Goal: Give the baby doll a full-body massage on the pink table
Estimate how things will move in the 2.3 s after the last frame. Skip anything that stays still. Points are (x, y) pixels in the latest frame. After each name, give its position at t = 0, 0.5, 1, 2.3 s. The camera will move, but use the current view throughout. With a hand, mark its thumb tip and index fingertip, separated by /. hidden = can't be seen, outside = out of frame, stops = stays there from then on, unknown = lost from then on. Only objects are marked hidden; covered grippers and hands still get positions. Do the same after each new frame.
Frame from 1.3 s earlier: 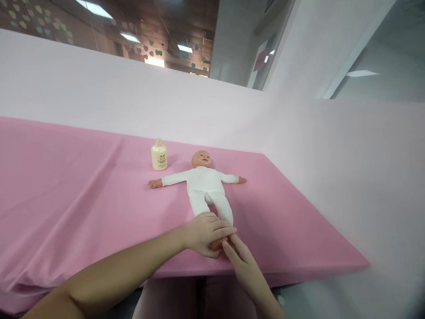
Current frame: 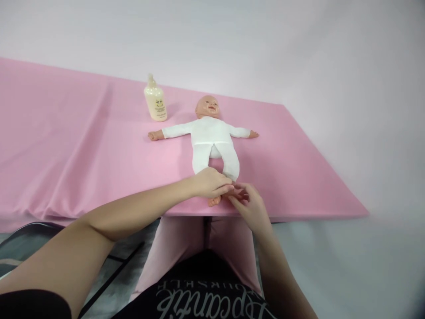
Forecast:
left hand: (232, 187)/(223, 189) (231, 182)/(223, 185) (230, 184)/(223, 188) (210, 144)/(209, 133)
right hand: (231, 194)/(232, 187) (231, 192)/(244, 174) (226, 183)/(236, 182) (242, 128)/(242, 129)

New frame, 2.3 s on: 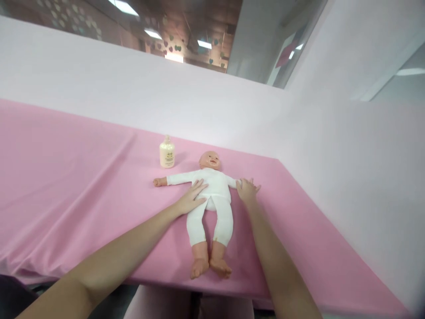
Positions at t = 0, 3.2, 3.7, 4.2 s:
right hand: (238, 181)/(239, 181) (225, 183)/(215, 184) (225, 183)/(225, 175) (223, 186)/(227, 176)

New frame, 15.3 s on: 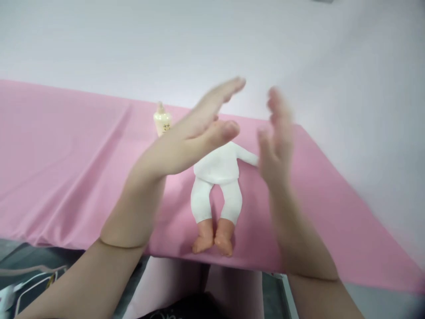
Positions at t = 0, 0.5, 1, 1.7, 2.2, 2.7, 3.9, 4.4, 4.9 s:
left hand: (228, 111)/(241, 81) (229, 155)/(229, 146) (222, 149)/(218, 139) (206, 143)/(202, 145) unknown
right hand: (265, 128)/(277, 90) (221, 159)/(221, 147) (218, 167)/(224, 154) (240, 152)/(242, 148) (221, 167)/(220, 166) (223, 157)/(222, 157) (222, 167)/(223, 169) (227, 159)/(224, 148) (229, 154)/(224, 154)

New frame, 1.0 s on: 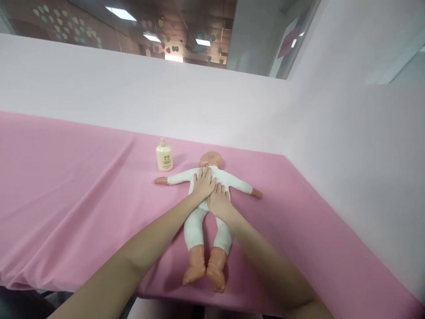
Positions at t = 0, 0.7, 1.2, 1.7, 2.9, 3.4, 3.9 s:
left hand: (214, 177)/(210, 168) (199, 171)/(195, 173) unknown
right hand: (210, 194)/(215, 182) (230, 179)/(232, 175) (212, 193)/(212, 192) (215, 184)/(214, 184) (214, 193)/(215, 196) (218, 186)/(216, 176) (220, 181)/(215, 181)

